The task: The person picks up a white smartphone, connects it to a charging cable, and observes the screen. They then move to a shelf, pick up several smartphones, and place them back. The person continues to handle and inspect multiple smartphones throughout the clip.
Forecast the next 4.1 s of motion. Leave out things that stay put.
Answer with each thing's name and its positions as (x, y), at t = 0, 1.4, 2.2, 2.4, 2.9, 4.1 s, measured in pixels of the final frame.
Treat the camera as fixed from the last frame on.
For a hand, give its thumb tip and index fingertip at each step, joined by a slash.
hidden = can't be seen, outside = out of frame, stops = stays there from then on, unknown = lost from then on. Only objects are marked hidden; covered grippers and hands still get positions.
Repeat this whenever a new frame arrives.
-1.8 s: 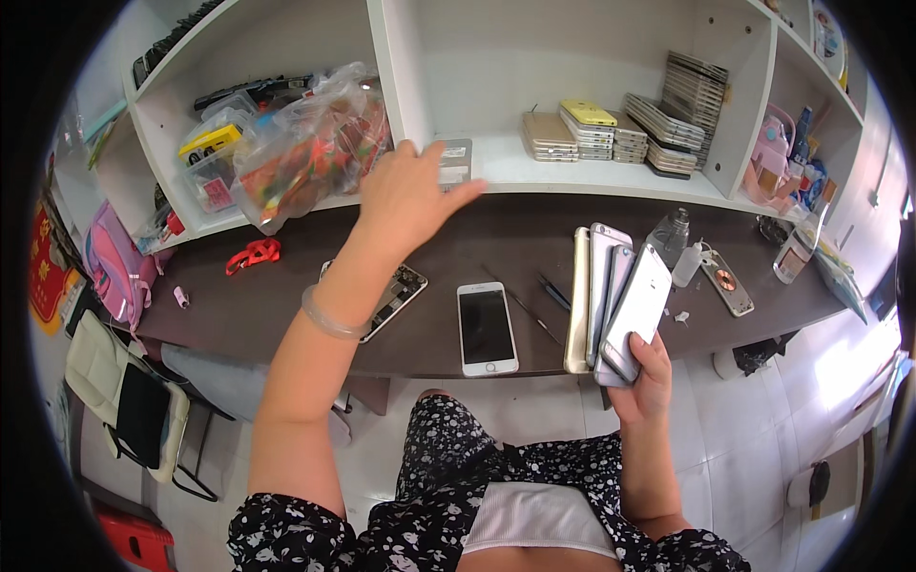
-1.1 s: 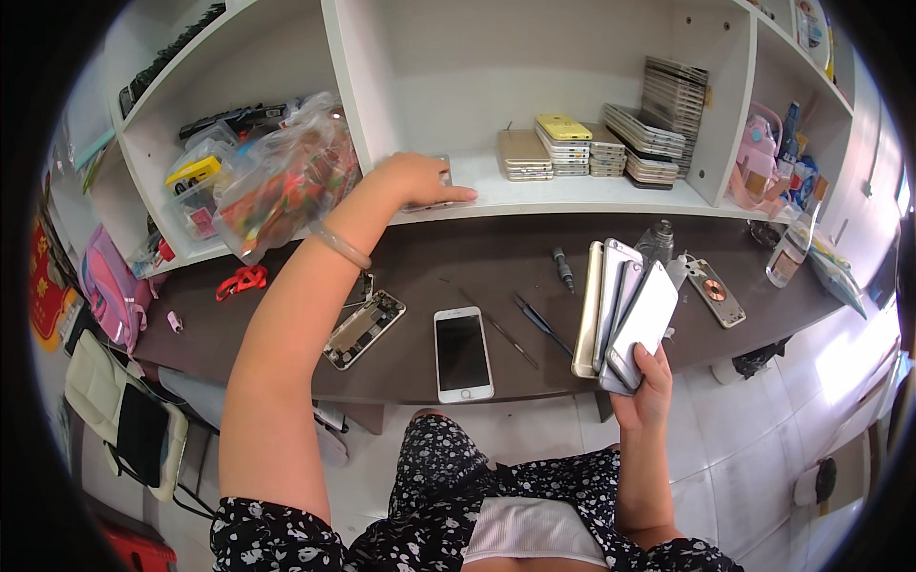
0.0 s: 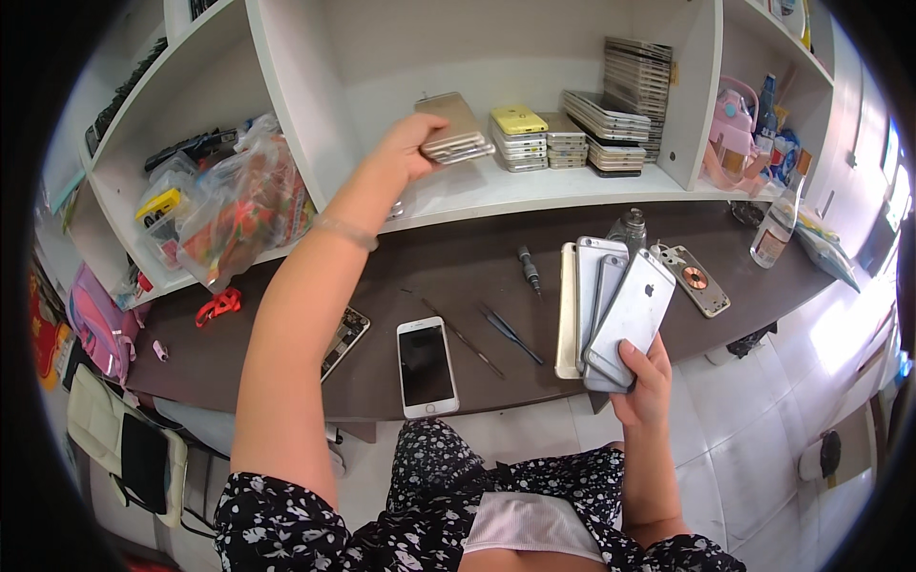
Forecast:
stack of mixed gray and gold smartphones: (613, 315) (481, 163) (457, 171) stops
stack of gold and silver smartphones: (454, 127) (331, 354) (412, 363) (416, 372) (419, 370) (432, 369)
left hand: (443, 121)/(446, 124) (347, 366)/(346, 317) (383, 381)/(405, 339) (386, 388)/(391, 333) (412, 381)/(394, 326) (379, 359)/(401, 320)
right hand: (627, 342)/(626, 307) (480, 151)/(499, 131) (476, 354)/(479, 316) (499, 363)/(485, 327) (460, 401)/(472, 351) (505, 390)/(491, 350)

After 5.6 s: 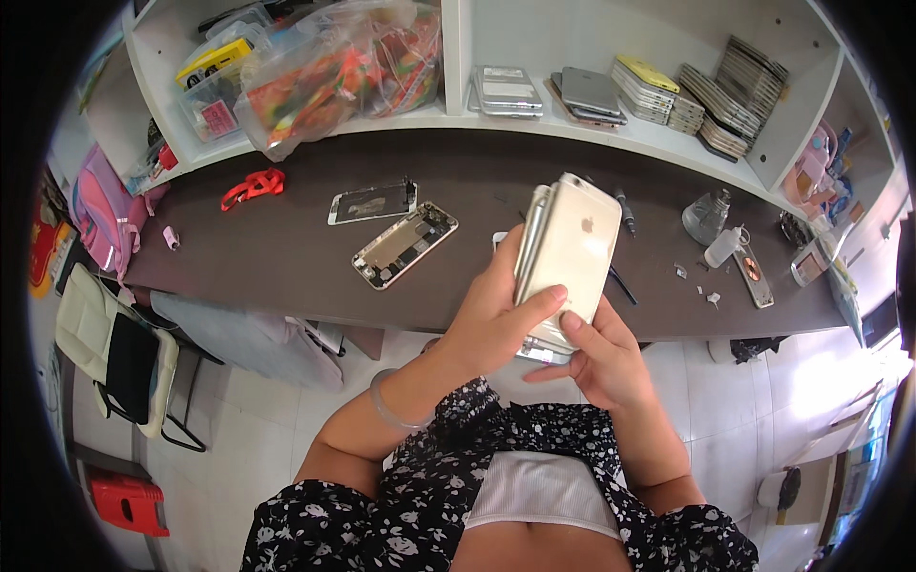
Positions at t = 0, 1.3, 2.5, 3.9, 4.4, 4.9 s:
stack of gold and silver smartphones: (568, 265) (612, 268) (527, 233) (517, 249) (521, 106) (497, 79)
stack of silver smartphones with labels: (505, 90) (508, 85) (527, 191) (507, 224) (537, 73) (498, 53)
left hand: (560, 291)/(550, 226) (501, 116)/(519, 112) (500, 282)/(549, 207) (460, 211)/(520, 201) (400, 243)/(442, 220) (424, 125)/(445, 124)
right hand: (572, 312)/(559, 275) (627, 305)/(602, 277) (555, 238)/(523, 215) (536, 245)/(533, 204) (584, 72)/(554, 70) (509, 45)/(508, 57)

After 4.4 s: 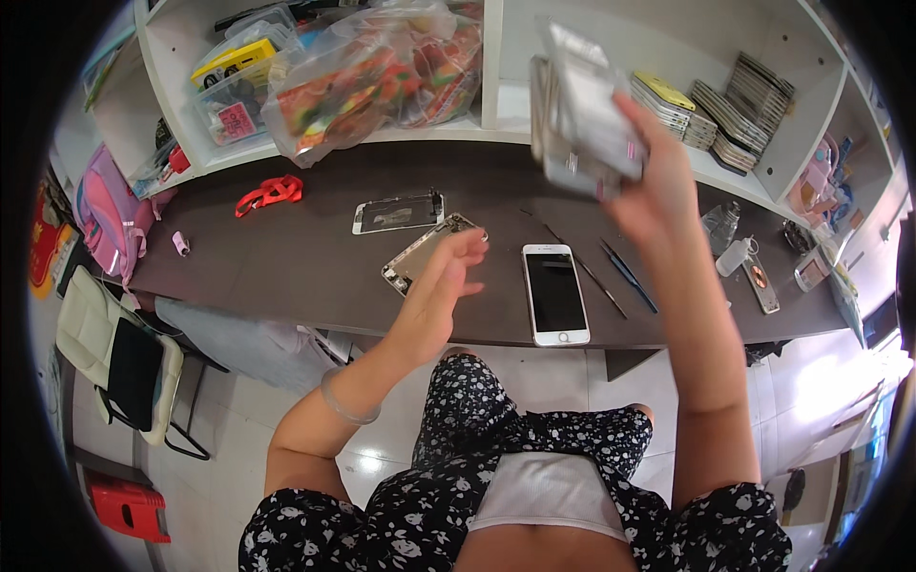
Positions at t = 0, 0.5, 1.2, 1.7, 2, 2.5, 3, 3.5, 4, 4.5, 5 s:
stack of mixed gray and gold smartphones: (609, 114) (609, 114) (609, 114) (609, 114) (609, 114) (609, 114) (609, 114) (614, 115) (612, 113) (625, 114) (624, 254)
stack of gold and silver smartphones: (577, 129) (528, 94) stops
stack of silver smartphones with labels: (588, 97) (527, 68) (530, 70) (521, 71) (521, 72) (530, 69) (526, 76) stops
left hand: (447, 256)/(479, 233) (464, 137)/(481, 138) (542, 142)/(545, 133) (532, 148)/(535, 140) (542, 160)/(541, 146) (543, 161)/(545, 151) (534, 152)/(539, 150) (541, 157)/(541, 153) (550, 163)/(546, 154) (550, 165)/(544, 153) (659, 294)/(613, 250)
right hand: (624, 96)/(592, 91) (535, 60)/(532, 70) (537, 43)/(535, 65) (536, 114)/(531, 52) (526, 116)/(523, 58) (516, 44)/(539, 57) (567, 38)/(603, 48) (599, 123)/(611, 83) (598, 125)/(605, 79) (619, 119)/(622, 90) (642, 270)/(634, 213)

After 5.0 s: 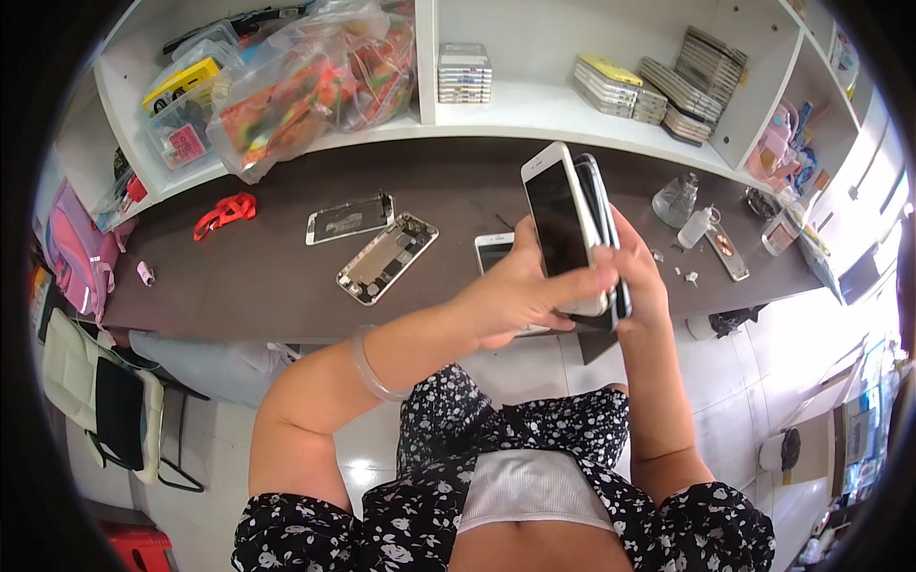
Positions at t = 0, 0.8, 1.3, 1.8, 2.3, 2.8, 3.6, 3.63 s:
stack of mixed gray and gold smartphones: (572, 233) (629, 280) (627, 287) (609, 290) (616, 287) (599, 296) (583, 303) (583, 303)
left hand: (613, 270)/(565, 232) (640, 352)/(587, 229) (606, 374)/(586, 236) (614, 366)/(576, 248) (572, 365)/(572, 264) (602, 362)/(566, 280) (569, 370)/(573, 287) (567, 370)/(573, 286)
right hand: (595, 248)/(583, 192) (655, 306)/(599, 249) (671, 306)/(599, 246) (629, 310)/(608, 241) (654, 318)/(606, 254) (611, 334)/(614, 244) (642, 321)/(591, 263) (642, 321)/(590, 263)

